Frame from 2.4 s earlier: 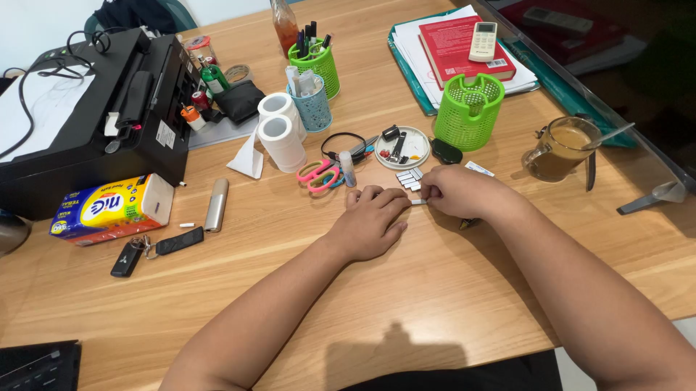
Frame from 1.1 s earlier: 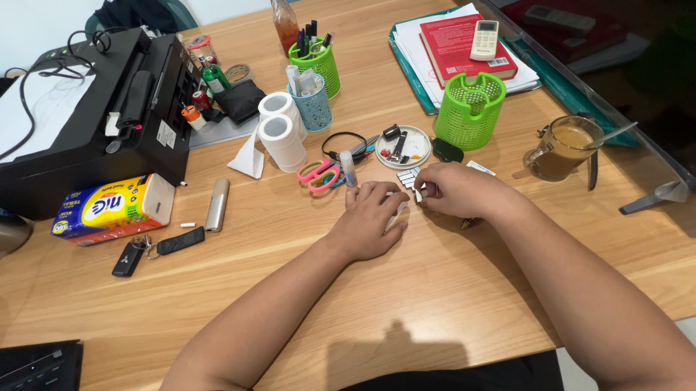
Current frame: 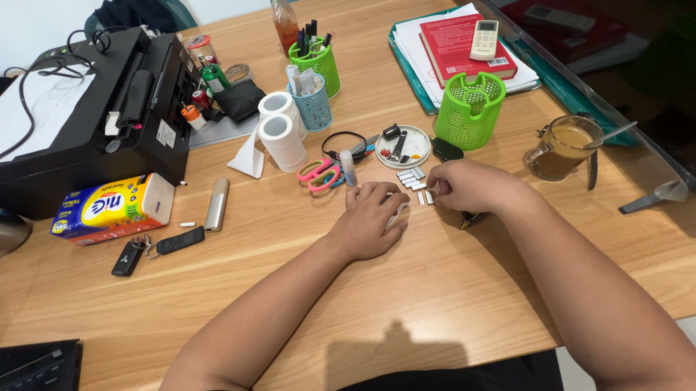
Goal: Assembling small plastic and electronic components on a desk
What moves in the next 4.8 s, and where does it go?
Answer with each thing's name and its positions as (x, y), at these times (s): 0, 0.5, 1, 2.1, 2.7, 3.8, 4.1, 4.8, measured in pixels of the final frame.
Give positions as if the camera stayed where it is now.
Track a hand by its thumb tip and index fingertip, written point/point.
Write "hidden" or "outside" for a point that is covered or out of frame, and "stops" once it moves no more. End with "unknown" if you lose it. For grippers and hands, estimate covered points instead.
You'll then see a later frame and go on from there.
silver staple strip: (428, 198) (426, 196) (435, 176) hidden hidden hidden hidden hidden
right hand: (440, 206)/(432, 194) (434, 203)/(426, 192) (442, 193)/(433, 180) (435, 188)/(430, 187) (433, 191)/(426, 186) (433, 195)/(424, 184) (431, 197)/(423, 187) (423, 200)/(419, 197)

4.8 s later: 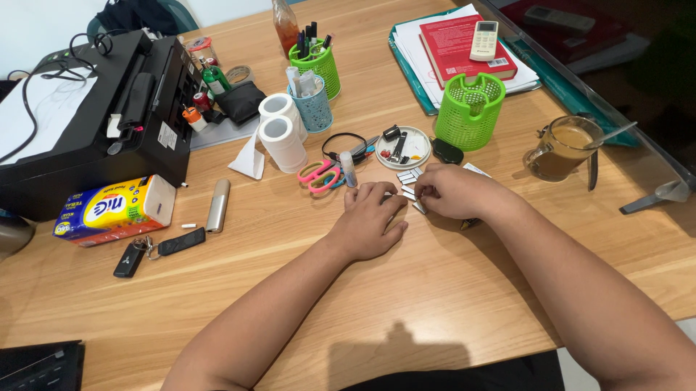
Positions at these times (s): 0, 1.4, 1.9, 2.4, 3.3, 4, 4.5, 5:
silver staple strip: (409, 195) (415, 200) (406, 189) (406, 189) (406, 189) (397, 186) stops
silver staple strip: (408, 189) (395, 183) (393, 177) (393, 177) (393, 177) (393, 177) (393, 177) (387, 172)
left hand: (402, 227)/(405, 204) (395, 214)/(395, 195) (396, 215)/(394, 192) (394, 216)/(396, 190) (395, 215)/(395, 190) (395, 215)/(399, 198) stops
right hand: (423, 200)/(419, 198) (427, 197)/(402, 192) (391, 268)/(375, 257) (478, 377)/(478, 372) (420, 207)/(412, 202) (417, 203)/(404, 192) (419, 202)/(412, 185) (418, 201)/(411, 185)

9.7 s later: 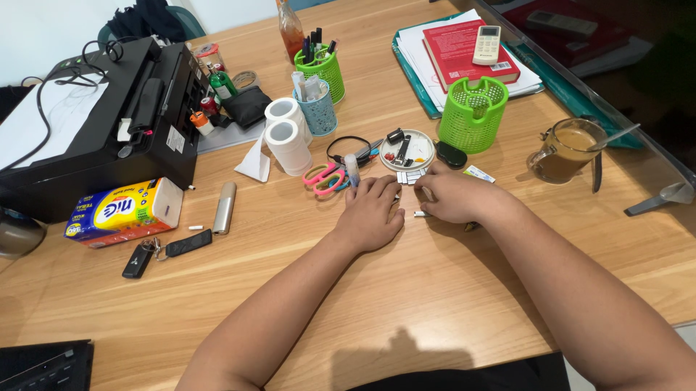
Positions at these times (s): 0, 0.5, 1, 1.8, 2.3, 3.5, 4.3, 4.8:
silver staple strip: (420, 214) (420, 214) (420, 214) (420, 214) (420, 214) (420, 213) (409, 196) (406, 195)
silver staple strip: hidden hidden hidden (436, 182) (436, 182) (437, 184) (420, 196) (413, 194)
left hand: (402, 213)/(399, 189) (401, 213)/(399, 189) (402, 213)/(399, 191) (402, 213)/(399, 191) (402, 212)/(399, 191) (412, 219)/(415, 213) (405, 200)/(407, 191) (405, 198)/(403, 185)
right hand: (423, 205)/(418, 189) (422, 205)/(417, 189) (422, 206)/(418, 187) (440, 191)/(433, 176) (441, 191)/(437, 179) (443, 194)/(436, 188) (429, 197)/(423, 194) (416, 198)/(414, 191)

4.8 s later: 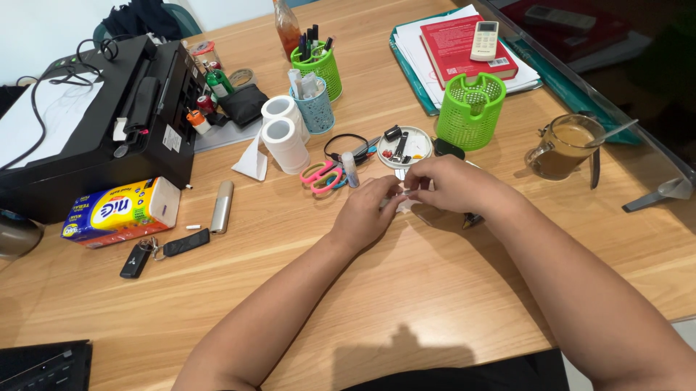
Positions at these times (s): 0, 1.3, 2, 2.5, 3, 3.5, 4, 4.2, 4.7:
silver staple strip: (405, 193) hidden (395, 204) stops
left hand: (404, 197)/(401, 183) (399, 217)/(399, 204) (396, 214)/(392, 197) (397, 216)/(389, 200) (398, 217)/(388, 201) (400, 217)/(388, 201) (400, 217)/(389, 202) stops
right hand: (415, 196)/(412, 189) (446, 210)/(434, 201) (404, 210)/(400, 200) (413, 205)/(404, 201) (415, 207)/(405, 206) (411, 206)/(403, 207) (414, 202)/(406, 205) (413, 202)/(403, 205) (438, 175)/(430, 172)

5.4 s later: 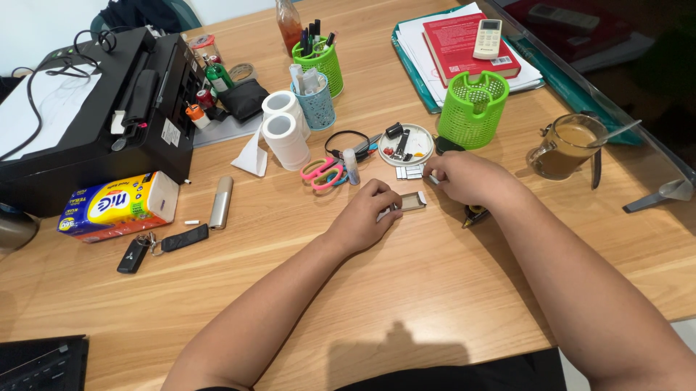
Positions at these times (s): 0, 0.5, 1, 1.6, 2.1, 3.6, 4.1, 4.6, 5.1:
silver staple strip: (434, 179) (434, 180) (432, 180) (433, 184) (432, 185) (400, 201) (398, 203) (401, 201) (399, 194)
left hand: (400, 212)/(400, 205) (400, 212)/(400, 204) (401, 212)/(402, 203) (399, 216)/(395, 186) (393, 213)/(394, 187) (394, 212)/(392, 197) (394, 212)/(392, 197) (394, 213)/(392, 198) (437, 305)/(464, 270)
right hand: (441, 187)/(429, 178) (441, 190)/(432, 181) (440, 193)/(430, 180) (441, 194)/(432, 182) (439, 194)/(435, 181) (409, 208)/(406, 192) (406, 208)/(402, 198) (416, 196)/(409, 191) (448, 188)/(441, 179)

